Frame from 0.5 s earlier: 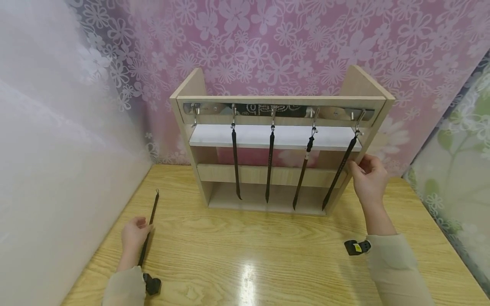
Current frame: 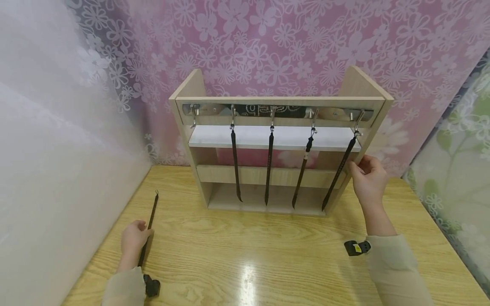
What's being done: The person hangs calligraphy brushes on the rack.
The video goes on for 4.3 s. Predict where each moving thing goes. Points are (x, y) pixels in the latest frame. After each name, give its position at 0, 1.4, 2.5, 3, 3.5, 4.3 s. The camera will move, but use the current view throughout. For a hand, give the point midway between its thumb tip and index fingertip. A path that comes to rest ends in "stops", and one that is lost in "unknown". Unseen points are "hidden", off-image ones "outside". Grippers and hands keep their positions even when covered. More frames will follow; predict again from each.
dark brown calligraphy brush: (149, 228) (154, 214) (170, 190) (179, 185) (187, 181) (187, 182)
left hand: (154, 226) (159, 215) (176, 198) (185, 195) (192, 193) (193, 193)

